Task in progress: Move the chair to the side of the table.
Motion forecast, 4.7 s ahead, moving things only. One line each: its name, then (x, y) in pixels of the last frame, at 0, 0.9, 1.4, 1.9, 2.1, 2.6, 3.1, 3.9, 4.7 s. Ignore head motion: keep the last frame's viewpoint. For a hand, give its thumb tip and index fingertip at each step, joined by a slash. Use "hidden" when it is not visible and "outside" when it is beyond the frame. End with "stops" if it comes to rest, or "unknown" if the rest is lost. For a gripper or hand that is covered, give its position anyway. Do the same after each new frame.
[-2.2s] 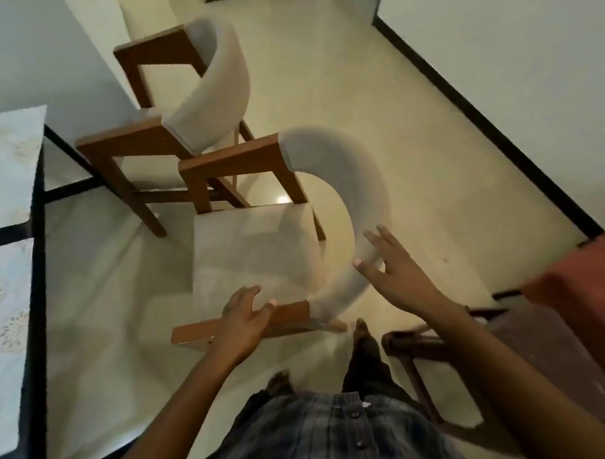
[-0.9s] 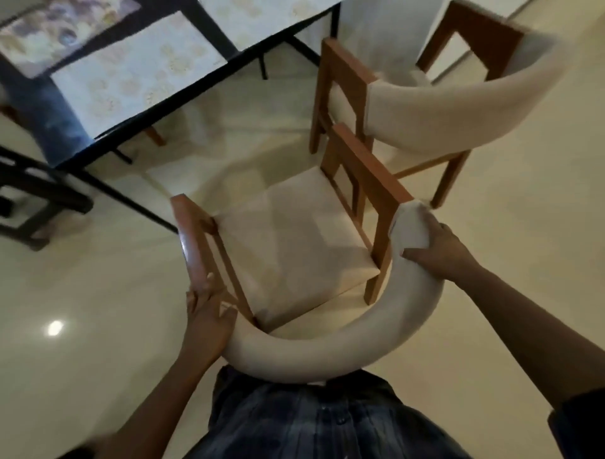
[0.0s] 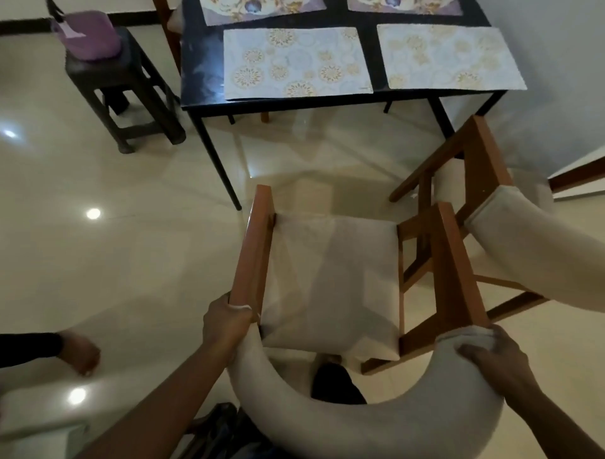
wooden armchair with beige upholstery: (340, 308) (308, 257) (301, 240) (301, 239) (301, 240) (303, 240) (303, 239) (310, 234) (310, 234)
wooden armchair with beige upholstery: (506, 227) (506, 227) (506, 227) (506, 227) (506, 227) (506, 227) (506, 227) (506, 227) (565, 227)
left hand: (256, 318)/(248, 300) (221, 269)/(209, 258) (214, 244)/(206, 236) (215, 241)/(206, 233) (216, 237)/(198, 238) (230, 267)/(201, 267) (244, 270)/(205, 256) (537, 289)/(510, 265) (556, 219)/(501, 199)
right hand: (457, 345)/(482, 331) (408, 249)/(423, 232) (397, 232)/(416, 214) (396, 229)/(414, 214) (395, 220)/(421, 207) (393, 253)/(434, 228) (411, 254)/(428, 231) outside outside

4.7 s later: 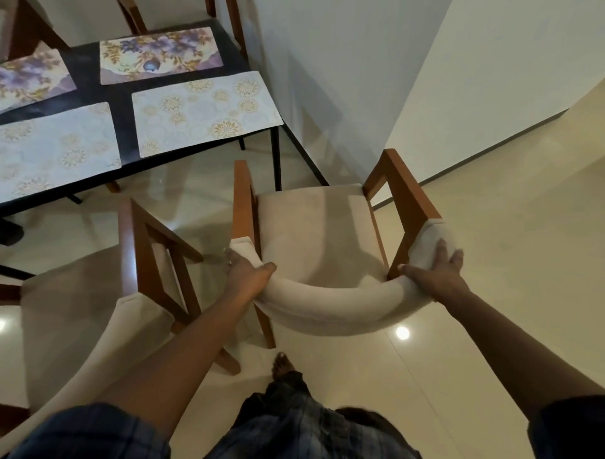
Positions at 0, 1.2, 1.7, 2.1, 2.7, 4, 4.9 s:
wooden armchair with beige upholstery: (326, 251) (316, 265) (286, 266) (278, 266) (272, 265) (268, 261) (268, 245)
left hand: (274, 263)/(232, 253) (236, 262)/(215, 265) (199, 282)/(179, 289) (188, 281)/(169, 288) (184, 284)/(165, 289) (189, 295)/(154, 296) (191, 318)/(165, 314)
right hand: (400, 269)/(441, 240) (404, 231)/(410, 226) (361, 219)/(369, 208) (349, 212)/(357, 200) (343, 211)/(353, 196) (347, 208)/(356, 194) (264, 277)/(272, 261)

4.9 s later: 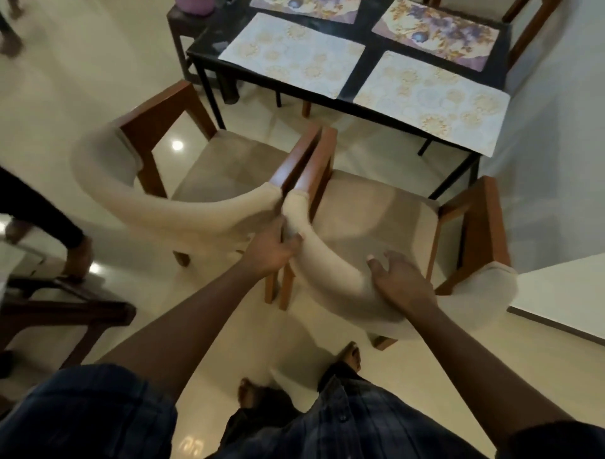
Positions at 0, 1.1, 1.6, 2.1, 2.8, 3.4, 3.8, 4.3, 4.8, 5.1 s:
left hand: (302, 232)/(287, 215) (27, 199)/(35, 200) outside/(12, 127) (3, 49)/(17, 59) outside outside outside outside outside outside
right hand: (372, 255)/(384, 251) (47, 208)/(72, 207) (15, 119)/(43, 124) (48, 58)/(71, 67) outside outside outside outside outside outside

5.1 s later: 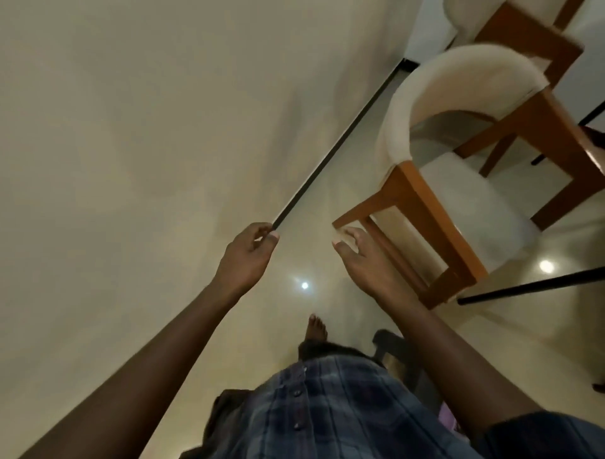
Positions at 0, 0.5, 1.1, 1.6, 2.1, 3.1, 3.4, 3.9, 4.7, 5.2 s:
wooden armchair with beige upholstery: (473, 180) (473, 180) (473, 180) (449, 180) (437, 192) (441, 172) (444, 174) (452, 179) (455, 183) (456, 183)
left hand: (275, 231)/(274, 225) (346, 94)/(346, 96) (446, 33)/(448, 36) (499, 62)/(515, 48) (520, 92)/(529, 90) (497, 59)/(498, 58) (498, 61)/(500, 59) (505, 62)/(505, 62) (512, 58)/(509, 57) (511, 52)/(506, 51)
right hand: (337, 239)/(343, 226) (391, 120)/(399, 120) (443, 102)/(453, 109) (439, 148)/(446, 164) (421, 142)/(420, 174) (441, 145)/(444, 168) (445, 148)/(448, 170) (459, 153)/(461, 177) (461, 152)/(464, 178) (462, 151)/(466, 177)

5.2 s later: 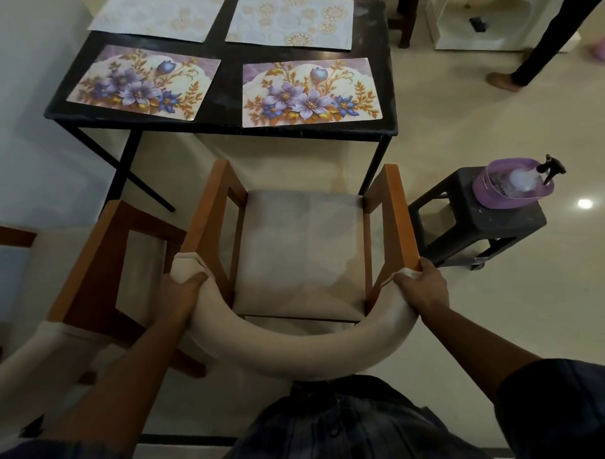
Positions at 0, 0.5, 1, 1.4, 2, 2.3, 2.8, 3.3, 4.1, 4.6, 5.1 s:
wooden armchair with beige upholstery: (76, 289) (76, 289) (76, 289) (76, 289) (76, 289) outside (2, 316) (40, 297) (97, 266) (111, 258) (123, 257)
left hand: (203, 272)/(181, 279) (207, 290)/(173, 294) (208, 301)/(174, 286) (128, 300)/(123, 279) outside outside outside outside outside outside outside
right hand: (394, 273)/(417, 257) (394, 276)/(412, 264) (311, 311)/(324, 291) (161, 311)/(187, 291) (38, 309)/(64, 286) (18, 315)/(51, 297) (25, 331)/(71, 289) (62, 301)/(97, 270) (121, 260)/(150, 232) (132, 249)/(161, 222) (140, 249)/(168, 221)

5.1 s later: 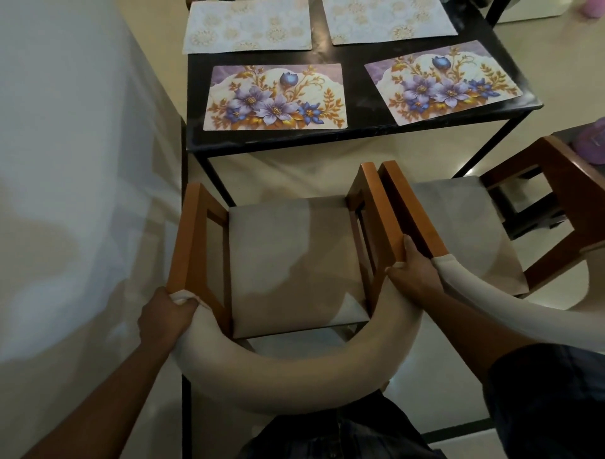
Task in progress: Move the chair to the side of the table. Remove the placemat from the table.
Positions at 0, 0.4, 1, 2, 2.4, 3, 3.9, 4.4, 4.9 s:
wooden armchair with beige upholstery: (295, 284) (294, 283) (293, 282) (258, 264) stops
left hand: (197, 299)/(174, 302) (197, 299)/(175, 302) (198, 303)/(166, 298) (417, 267)/(401, 253) (539, 253)/(521, 236) outside outside outside (585, 64)/(558, 70)
right hand: (389, 265)/(407, 231) (386, 265)/(408, 232) (389, 258)/(404, 241) (484, 287)/(477, 269) (603, 268)/(596, 253) outside outside outside (604, 51)/(581, 47)

